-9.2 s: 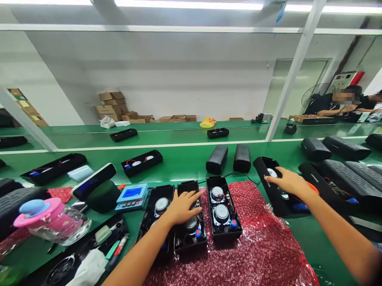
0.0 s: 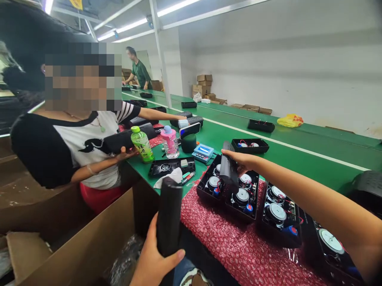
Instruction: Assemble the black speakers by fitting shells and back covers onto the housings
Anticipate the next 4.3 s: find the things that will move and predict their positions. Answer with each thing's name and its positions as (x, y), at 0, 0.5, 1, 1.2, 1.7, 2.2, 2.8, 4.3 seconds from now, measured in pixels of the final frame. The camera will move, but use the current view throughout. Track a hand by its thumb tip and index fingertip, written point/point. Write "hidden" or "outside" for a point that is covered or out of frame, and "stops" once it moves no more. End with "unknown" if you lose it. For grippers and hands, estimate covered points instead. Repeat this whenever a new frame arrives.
black speaker back cover: (169, 216) (180, 174) (182, 163) (182, 160) (186, 162) (175, 165) stops
black speaker back cover: (229, 168) (198, 165) hidden hidden hidden hidden hidden hidden
left hand: (179, 243)/(159, 214) (178, 179)/(189, 176) unknown
right hand: (221, 151)/(226, 161) (190, 156)/(200, 149) (195, 158)/(195, 153) (225, 179)/(220, 171) (223, 189)/(226, 182) (221, 190)/(222, 181) (219, 190)/(224, 181) (212, 181)/(219, 175)

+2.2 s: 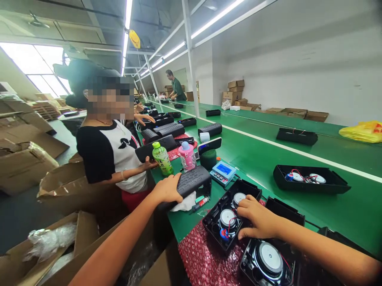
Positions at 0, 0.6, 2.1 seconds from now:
left hand: (179, 199)/(180, 174) (210, 216)/(208, 193) (224, 228)/(223, 223)
right hand: (237, 242)/(242, 223) (235, 241)/(244, 224) (225, 224)/(238, 214)

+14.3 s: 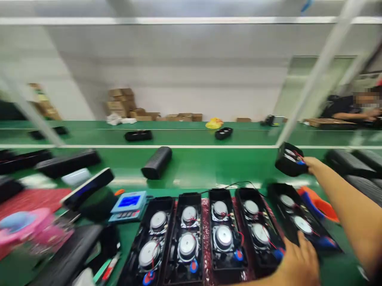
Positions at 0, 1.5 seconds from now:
black speaker housing with two drivers: (298, 217) (312, 226)
left hand: (306, 263)/(304, 244) (250, 284)/(252, 270)

